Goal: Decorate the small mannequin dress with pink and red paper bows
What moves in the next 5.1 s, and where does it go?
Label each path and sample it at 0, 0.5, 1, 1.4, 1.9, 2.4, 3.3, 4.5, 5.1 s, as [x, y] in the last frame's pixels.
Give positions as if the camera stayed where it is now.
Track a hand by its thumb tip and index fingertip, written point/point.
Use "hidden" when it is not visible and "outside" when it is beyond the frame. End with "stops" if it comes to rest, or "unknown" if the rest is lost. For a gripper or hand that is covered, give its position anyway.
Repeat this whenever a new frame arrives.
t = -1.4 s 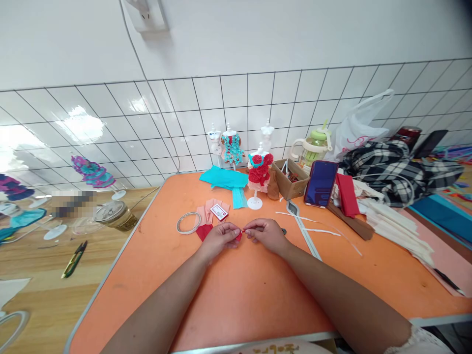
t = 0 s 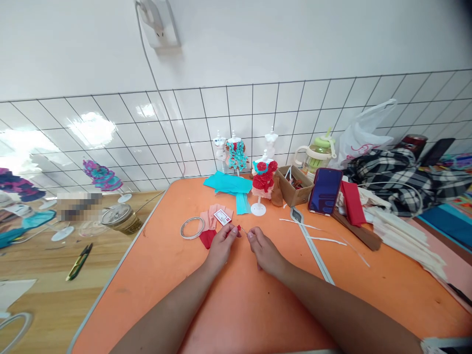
small red paper bow piece: [239, 230] [240, 230] [242, 232] [238, 228] [240, 231] [242, 232] [239, 223] [248, 244] [251, 250]
black thread snips: hidden hidden hidden hidden hidden hidden [264, 233] [276, 229] [276, 229]
left hand: [237, 229]/[238, 236] [238, 230]/[238, 237] [240, 232]/[242, 239] [237, 229]/[239, 235] [240, 233]/[241, 236] [241, 234]/[242, 238] [237, 231]/[240, 222] [248, 239]/[248, 241] [245, 249]/[249, 244]
right hand: [250, 233]/[250, 240] [244, 239]/[244, 245] [247, 236]/[246, 241] [246, 238]/[246, 242] [247, 238]/[246, 241] [247, 238]/[248, 241] [263, 234]/[266, 233] [250, 247]/[251, 244] [256, 245]/[255, 239]

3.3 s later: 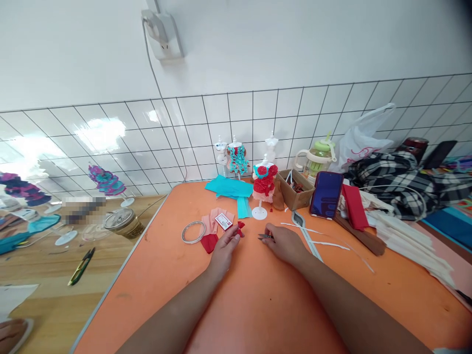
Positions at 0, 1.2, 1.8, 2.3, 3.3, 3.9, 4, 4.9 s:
small red paper bow piece: [240, 227] [249, 248] [252, 254] [254, 254] [254, 253] [251, 242] [249, 238] [244, 235]
black thread snips: [265, 237] [279, 233] stops
left hand: [239, 235]/[241, 226] [250, 243]/[249, 245] [247, 254]/[250, 249] [247, 254]/[250, 253] [249, 248]/[252, 248] [250, 242]/[248, 239] [248, 239]/[246, 236] [244, 236]/[240, 226]
right hand: [264, 238]/[268, 237] [251, 251]/[252, 248] [258, 249]/[257, 243] [260, 251]/[259, 254] [258, 248]/[257, 252] [251, 244]/[249, 242] [253, 241]/[249, 239] [248, 241]/[250, 244]

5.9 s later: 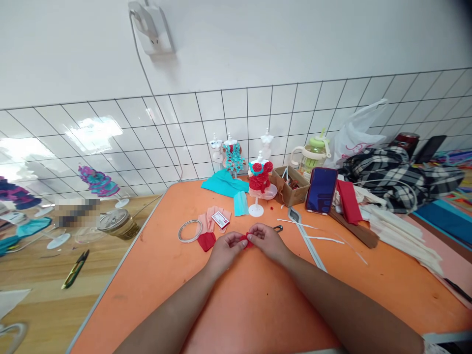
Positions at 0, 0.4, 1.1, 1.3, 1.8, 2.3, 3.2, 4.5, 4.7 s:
small red paper bow piece: [244, 238] [247, 238] [238, 234] [241, 236] [245, 241] [239, 244] [235, 233] [239, 242] [241, 240]
black thread snips: [277, 229] [277, 229] [277, 229] [277, 229] [277, 229] [277, 229] [250, 230] hidden hidden
left hand: [248, 242]/[247, 241] [245, 237]/[245, 240] [240, 234]/[240, 236] [240, 235]/[237, 223] [241, 244]/[248, 244] [243, 245]/[246, 238] [236, 230]/[237, 236] [243, 240]/[243, 248] [243, 240]/[243, 245]
right hand: [248, 236]/[250, 236] [244, 247]/[244, 229] [248, 238]/[241, 235] [249, 236]/[243, 237] [246, 247]/[240, 241] [248, 241]/[242, 245] [250, 235]/[250, 235] [246, 238]/[250, 244] [247, 238]/[250, 246]

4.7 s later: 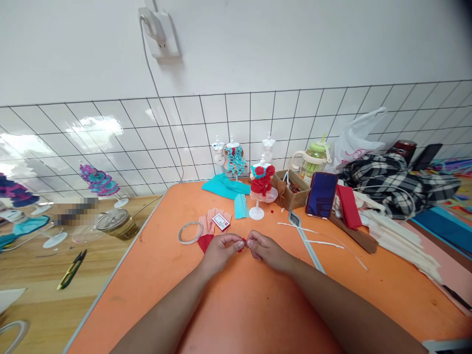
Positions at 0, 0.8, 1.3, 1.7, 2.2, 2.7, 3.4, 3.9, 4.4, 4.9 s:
small red paper bow piece: [243, 243] [243, 245] [240, 241] [241, 238] [234, 232] [239, 236] [245, 243] [246, 245] [246, 251] [246, 253]
black thread snips: hidden hidden [266, 233] [271, 233] [277, 232] stops
left hand: [245, 243]/[245, 248] [247, 244]/[245, 252] [240, 238]/[245, 241] [243, 243]/[243, 236] [237, 238]/[237, 233] [243, 242]/[238, 238] [248, 245]/[245, 245] [251, 254]/[249, 246] [243, 247]/[239, 250] [242, 249]/[242, 245]
right hand: [249, 240]/[252, 249] [248, 241]/[255, 249] [261, 233]/[266, 236] [266, 238]/[261, 239] [287, 204]/[286, 202] [264, 222]/[260, 218] [248, 243]/[248, 242] [250, 240]/[249, 242] [250, 248]/[252, 252] [250, 251]/[249, 252]

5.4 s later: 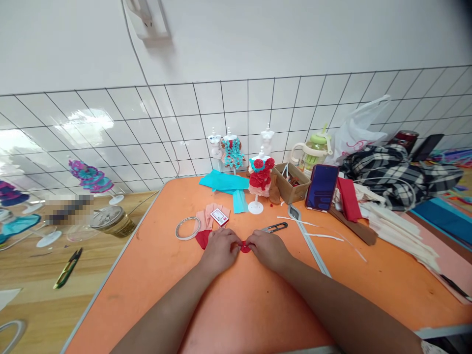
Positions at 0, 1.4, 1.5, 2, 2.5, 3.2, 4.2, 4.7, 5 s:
small red paper bow piece: [245, 247] [243, 244] [244, 243] [246, 237] [242, 234] [243, 235] [246, 241] [246, 237] [244, 237]
left hand: [237, 247]/[242, 247] [237, 244]/[243, 247] [234, 242]/[242, 239] [246, 238]/[244, 235] [244, 235]/[238, 228] [243, 234]/[235, 227] [248, 241]/[244, 239] [245, 239]/[243, 228] [248, 243]/[242, 230]
right hand: [251, 244]/[249, 247] [249, 242]/[245, 244] [249, 240]/[246, 242] [248, 237]/[248, 236] [244, 239]/[246, 236] [247, 236]/[249, 236] [248, 238]/[249, 240] [249, 234]/[251, 236] [247, 239]/[246, 234]

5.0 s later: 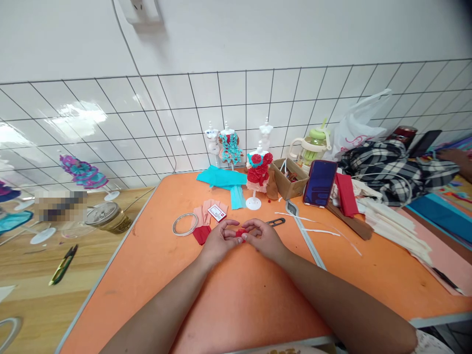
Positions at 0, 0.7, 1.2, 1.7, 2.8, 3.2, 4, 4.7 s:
small red paper bow piece: [241, 233] [245, 227] [242, 227] [242, 237] [244, 244] [243, 242] [242, 243] [245, 234]
left hand: [245, 239]/[239, 226] [241, 228]/[241, 230] [247, 234]/[245, 233] [242, 238]/[241, 241] [238, 243]/[242, 245] [238, 242]/[241, 246] [238, 239]/[241, 243] [245, 235]/[244, 228]
right hand: [244, 235]/[244, 230] [248, 227]/[249, 221] [246, 227]/[248, 221] [245, 232]/[244, 226] [248, 241]/[246, 244] [250, 242]/[246, 244] [244, 242]/[247, 244] [245, 235]/[243, 234]

